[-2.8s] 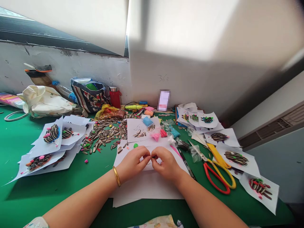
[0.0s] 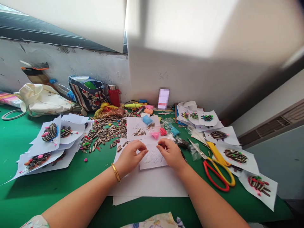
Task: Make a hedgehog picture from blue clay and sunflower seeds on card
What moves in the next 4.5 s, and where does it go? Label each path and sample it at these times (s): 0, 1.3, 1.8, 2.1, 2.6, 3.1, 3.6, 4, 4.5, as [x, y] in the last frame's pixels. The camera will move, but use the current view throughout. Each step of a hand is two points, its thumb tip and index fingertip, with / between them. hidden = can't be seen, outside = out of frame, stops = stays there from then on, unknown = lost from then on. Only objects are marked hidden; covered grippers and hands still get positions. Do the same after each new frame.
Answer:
right hand: [158, 146]/[157, 145] [157, 150]/[153, 148] stops

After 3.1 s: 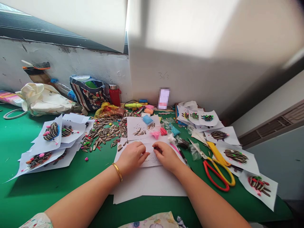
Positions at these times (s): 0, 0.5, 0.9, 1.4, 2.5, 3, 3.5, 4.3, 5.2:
small dark clay lump: [156, 148] [156, 148] [155, 148] [155, 148] [155, 148] [156, 148] [157, 147] [153, 153] [154, 154]
left hand: [149, 153]/[144, 155] [147, 153]/[144, 156] [147, 152]/[146, 154] [147, 155]/[148, 155] [143, 155]/[149, 157] [143, 156]/[149, 158] [144, 152]/[149, 151] [149, 152]/[148, 155] [149, 154]/[148, 157]
right hand: [156, 150]/[152, 147] [155, 151]/[152, 148] [155, 150]/[152, 148] [155, 150]/[152, 148] [155, 151]/[152, 148] [155, 151]/[152, 148] [156, 150]/[153, 145] [152, 156]/[149, 155] [153, 156]/[151, 157]

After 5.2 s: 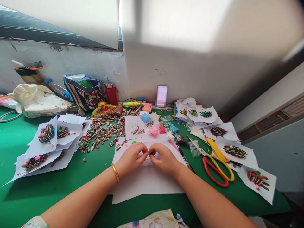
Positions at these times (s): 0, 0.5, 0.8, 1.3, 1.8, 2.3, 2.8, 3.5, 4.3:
left hand: [147, 153]/[146, 156] [148, 154]/[147, 156] [147, 151]/[146, 153] [145, 150]/[145, 152] [148, 151]/[146, 152] [150, 157]/[151, 155] [148, 153]/[147, 154] [139, 140]/[141, 144] [134, 140]/[134, 139]
right hand: [152, 155]/[150, 155] [152, 156]/[150, 157] [152, 154]/[149, 152] [150, 153]/[150, 151] [149, 152]/[147, 153] [150, 153]/[149, 157] [150, 152]/[149, 158] [156, 146]/[155, 152] [155, 148]/[151, 139]

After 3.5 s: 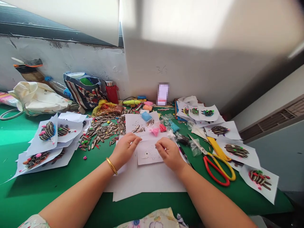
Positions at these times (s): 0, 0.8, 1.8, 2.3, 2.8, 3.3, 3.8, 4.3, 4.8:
small card with hedgehog outline: [151, 153] [151, 153] [151, 153] [153, 152] [152, 154] [148, 160] stops
pale cream clay piece: hidden hidden hidden [169, 133] [170, 134] [161, 136] [154, 141] [156, 141] [150, 149]
white clay in plastic bag: [171, 134] [171, 134] [165, 134] [163, 130] [148, 142] [149, 142] [147, 138] stops
left hand: [140, 139]/[141, 142] [135, 138]/[135, 137] [139, 143]/[142, 138] [141, 143]/[143, 140] [143, 150]/[147, 144] [142, 148]/[149, 145] [143, 148]/[148, 142] [142, 146]/[146, 142] [149, 148]/[147, 152]
right hand: [156, 144]/[156, 150] [155, 146]/[151, 138] [171, 134]/[167, 131] [170, 136]/[170, 134] [172, 136]/[172, 135] [162, 138]/[160, 135] [155, 143]/[152, 139] [156, 144]/[154, 140] [148, 153]/[147, 148]

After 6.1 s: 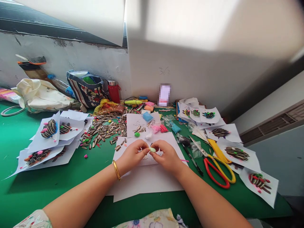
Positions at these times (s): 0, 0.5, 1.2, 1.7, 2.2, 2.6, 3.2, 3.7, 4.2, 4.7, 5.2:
pale cream clay piece: [152, 149] [154, 151] [154, 151] [152, 150] [153, 150] [159, 142] [162, 137] [161, 138] [161, 139] [161, 139] [158, 141]
left hand: [149, 149]/[148, 152] [150, 150]/[147, 155] [150, 150]/[148, 153] [149, 149]/[145, 151] [148, 147]/[150, 148] [147, 146]/[146, 148] [145, 144]/[144, 147] [147, 145]/[141, 151] [147, 145]/[144, 150] stops
right hand: [152, 152]/[152, 150] [151, 154]/[149, 152] [153, 154]/[148, 153] [150, 153]/[147, 150] [150, 153]/[148, 148] [157, 145]/[155, 140] [162, 140]/[160, 136] [162, 141]/[159, 137] [161, 141]/[159, 138] [161, 141]/[159, 139] [158, 143]/[157, 141]

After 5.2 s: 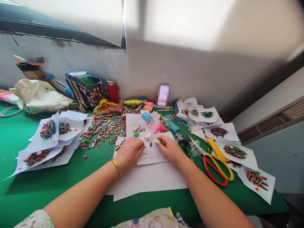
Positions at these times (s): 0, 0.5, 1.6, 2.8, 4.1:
left hand: [145, 146]/[143, 149] [140, 153]/[141, 155] [137, 157]/[141, 160] [140, 153]/[148, 154] [139, 154]/[148, 154]

